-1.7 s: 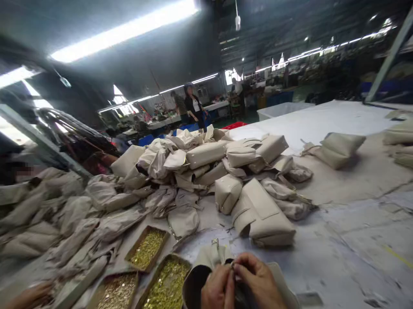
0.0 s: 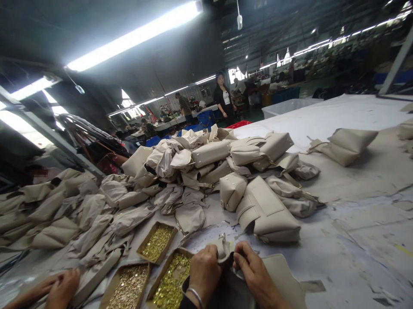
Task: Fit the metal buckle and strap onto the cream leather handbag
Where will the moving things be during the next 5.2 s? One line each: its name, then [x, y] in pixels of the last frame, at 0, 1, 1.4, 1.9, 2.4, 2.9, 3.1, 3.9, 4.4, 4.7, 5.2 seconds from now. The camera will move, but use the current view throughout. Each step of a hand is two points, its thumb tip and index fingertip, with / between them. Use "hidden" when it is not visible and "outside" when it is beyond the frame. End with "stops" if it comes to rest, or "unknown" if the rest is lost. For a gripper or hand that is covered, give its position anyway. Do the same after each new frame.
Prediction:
cream leather handbag with buckle strap: [242, 285] [235, 279] [237, 279] [239, 282] [242, 281] [242, 281] [243, 281] [241, 278] [241, 279] [241, 280] [236, 281]
left hand: [213, 259]/[216, 257] [217, 239]/[212, 250] [218, 241]/[214, 250] [221, 246]/[217, 253] [223, 245]/[220, 252] [224, 245]/[221, 252] [224, 244]/[221, 252] [224, 244]/[221, 253] [223, 244]/[218, 255] [224, 246]/[219, 255] [222, 255]/[219, 255]
right hand: [234, 253]/[235, 261] [223, 256]/[220, 259] [224, 255]/[221, 261] [226, 254]/[223, 258] [227, 253]/[227, 257] [228, 253]/[229, 256] [228, 253]/[229, 256] [227, 250]/[231, 250] [229, 252]/[226, 240] [229, 253]/[227, 247] [230, 254]/[226, 249]

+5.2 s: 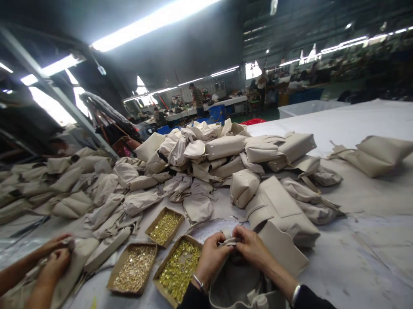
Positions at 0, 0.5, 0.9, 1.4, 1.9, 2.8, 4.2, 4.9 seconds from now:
cream leather handbag with buckle strap: [244, 276] [246, 275] [247, 274] [246, 276] [247, 280] [253, 284] [252, 287] [253, 290]
left hand: [232, 248]/[228, 248] [232, 241]/[225, 245] [232, 240]/[225, 244] [231, 242]/[225, 248] [235, 248]/[230, 246] [236, 248]/[234, 246] [229, 258]/[232, 251] [227, 257]/[230, 258]
right hand: [238, 248]/[235, 243] [235, 247]/[233, 240] [236, 246]/[235, 240] [232, 248]/[231, 240] [236, 246]/[234, 242] [238, 252]/[237, 245] [241, 257]/[237, 252] [234, 256]/[234, 252]

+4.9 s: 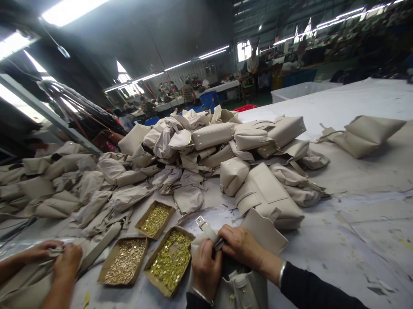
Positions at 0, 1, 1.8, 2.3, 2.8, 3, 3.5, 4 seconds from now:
cream leather handbag with buckle strap: [239, 273] [218, 277] [215, 278] [216, 279] [219, 278] [218, 274] [216, 264] [217, 256]
left hand: [213, 245]/[216, 246] [211, 297]/[217, 303] [209, 302]/[211, 285] [211, 298]/[215, 283] [206, 279]/[213, 264] [204, 269]/[214, 258] [204, 265]/[214, 251] [206, 264]/[216, 251]

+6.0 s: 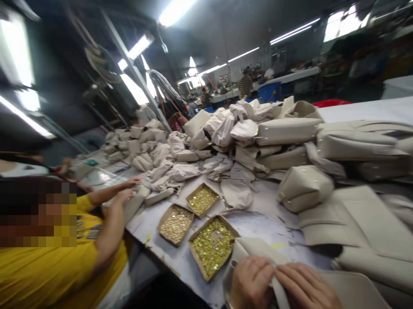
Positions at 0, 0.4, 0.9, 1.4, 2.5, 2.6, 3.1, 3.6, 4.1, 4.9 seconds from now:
cream leather handbag with buckle strap: [271, 279] [279, 286] [276, 279] [292, 294] outside outside outside outside outside outside
left hand: [272, 282]/[278, 274] [268, 278]/[274, 270] [269, 278]/[274, 270] [265, 260]/[269, 255] [273, 257]/[267, 263] [272, 257]/[261, 266] [276, 262]/[261, 273] [276, 263]/[264, 277] [277, 262]/[266, 282] [272, 261]/[263, 279]
right hand: [297, 294]/[279, 280] [293, 286]/[277, 275] [288, 279]/[276, 274] [274, 251]/[271, 255] [287, 280]/[286, 279] [283, 278]/[278, 270] [278, 274]/[271, 267] [282, 275]/[279, 281] [287, 276]/[284, 285] [282, 287]/[282, 286]

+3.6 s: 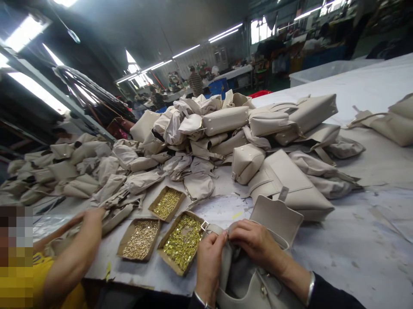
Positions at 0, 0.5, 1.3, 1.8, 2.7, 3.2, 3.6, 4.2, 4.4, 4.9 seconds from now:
cream leather handbag with buckle strap: [255, 270] [254, 263] [255, 261] [256, 259] [253, 260] [254, 259] [255, 260] [256, 264] stops
left hand: [227, 231]/[223, 247] [229, 230]/[224, 250] [225, 231]/[221, 249] [224, 232]/[222, 248] [227, 230]/[227, 236] [228, 229]/[223, 244] [228, 230]/[227, 243] [231, 232]/[227, 247] [233, 233]/[230, 245] [232, 238]/[229, 236]
right hand: [233, 238]/[231, 244] [237, 237]/[236, 245] [236, 248]/[236, 247] [233, 247]/[234, 250] [227, 238]/[232, 247] [233, 235]/[237, 244] stops

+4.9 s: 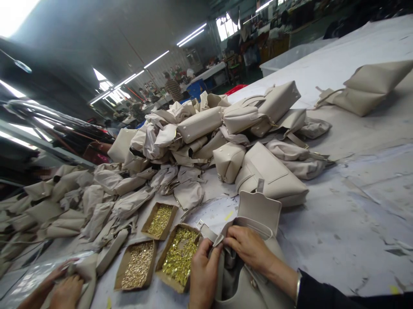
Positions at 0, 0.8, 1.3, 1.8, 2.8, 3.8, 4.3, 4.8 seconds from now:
cream leather handbag with buckle strap: [249, 266] [247, 263] [247, 264] [247, 266] [249, 271] [250, 269] [251, 270] [254, 280]
left hand: [222, 245]/[220, 242] [220, 238]/[220, 245] [221, 242]/[221, 250] [222, 241]/[222, 242] [220, 245]/[220, 237] [224, 239]/[223, 232] [223, 239]/[222, 230] [220, 248]/[220, 237]
right hand: [226, 240]/[230, 246] [225, 238]/[230, 243] [225, 240]/[229, 246] [226, 239]/[229, 246] [219, 241]/[218, 237] [219, 233]/[224, 231] [217, 232]/[223, 232] [225, 240]/[223, 241]

